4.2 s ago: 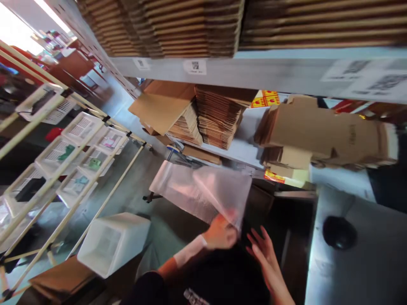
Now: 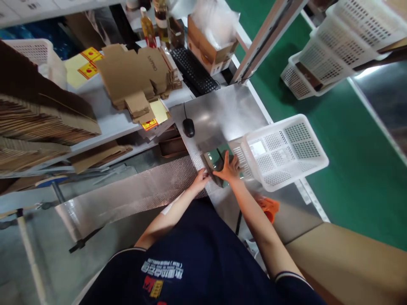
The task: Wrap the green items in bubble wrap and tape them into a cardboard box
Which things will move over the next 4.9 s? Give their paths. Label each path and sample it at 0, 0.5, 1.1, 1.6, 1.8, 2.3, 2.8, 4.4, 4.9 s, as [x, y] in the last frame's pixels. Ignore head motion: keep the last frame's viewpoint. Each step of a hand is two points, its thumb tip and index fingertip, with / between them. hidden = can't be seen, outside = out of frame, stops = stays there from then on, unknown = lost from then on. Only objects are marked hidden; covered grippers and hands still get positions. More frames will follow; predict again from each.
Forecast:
right hand: [212, 172]/[228, 151] [225, 164]/[231, 156] [221, 165]/[230, 159] [209, 172]/[227, 154] [213, 172]/[229, 154] [213, 171]/[229, 153] [227, 171]/[238, 162] unknown

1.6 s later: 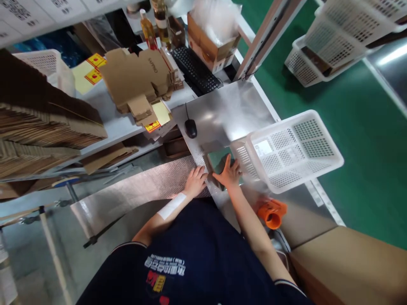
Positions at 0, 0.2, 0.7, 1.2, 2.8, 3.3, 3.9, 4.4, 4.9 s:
long bubble wrap strip: [145, 188] [144, 190] [147, 187] [147, 190] hidden hidden [146, 197] [143, 197] [138, 196]
left hand: [205, 183]/[207, 175] [206, 187]/[210, 177] [212, 185]/[212, 167] [215, 163]/[206, 149] unknown
right hand: [212, 173]/[230, 154] [216, 173]/[233, 155] [216, 172]/[232, 154] [230, 172]/[242, 162] unknown

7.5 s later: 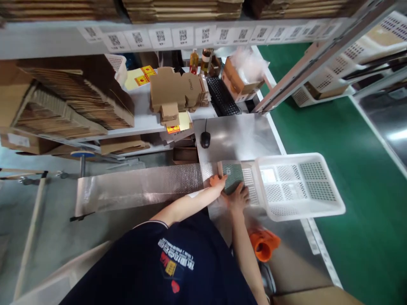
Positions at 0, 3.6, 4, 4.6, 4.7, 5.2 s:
long bubble wrap strip: [149, 185] [152, 184] [162, 185] [165, 185] [165, 185] [156, 185]
stack of green boxes: [231, 177] [211, 187] [237, 178] [244, 180] [244, 180] [225, 185]
left hand: [226, 176]/[221, 177] [213, 180]/[214, 181] unknown
right hand: [223, 188]/[242, 184] [207, 188]/[218, 177] [228, 187]/[245, 176] [234, 183]/[251, 174] [232, 183]/[251, 173] [211, 195]/[214, 181]

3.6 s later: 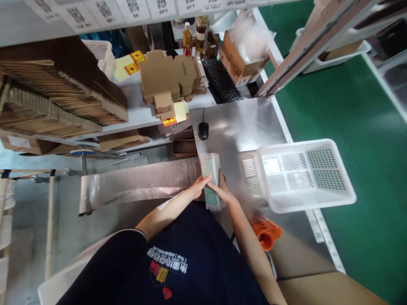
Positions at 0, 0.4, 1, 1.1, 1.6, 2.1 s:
long bubble wrap strip: [149, 180] [161, 180] [165, 180] [164, 180] [155, 181] [154, 181]
stack of green boxes: [212, 180] [239, 170] [246, 172] [246, 172] [226, 177] [216, 177]
right hand: [206, 182]/[218, 170] [229, 180]/[247, 167] [235, 176]/[254, 165] [234, 175]/[253, 164] [211, 189]/[213, 175] [192, 189]/[188, 184]

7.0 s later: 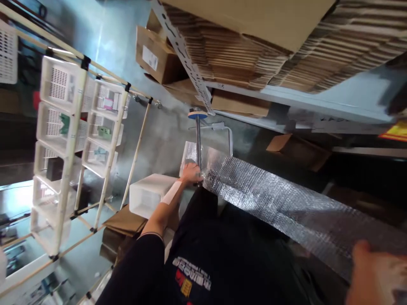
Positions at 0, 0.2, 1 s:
long bubble wrap strip: [280, 199] [287, 204] [278, 209]
left hand: [200, 177]/[199, 173] [207, 171]/[205, 175] [204, 173]/[204, 176]

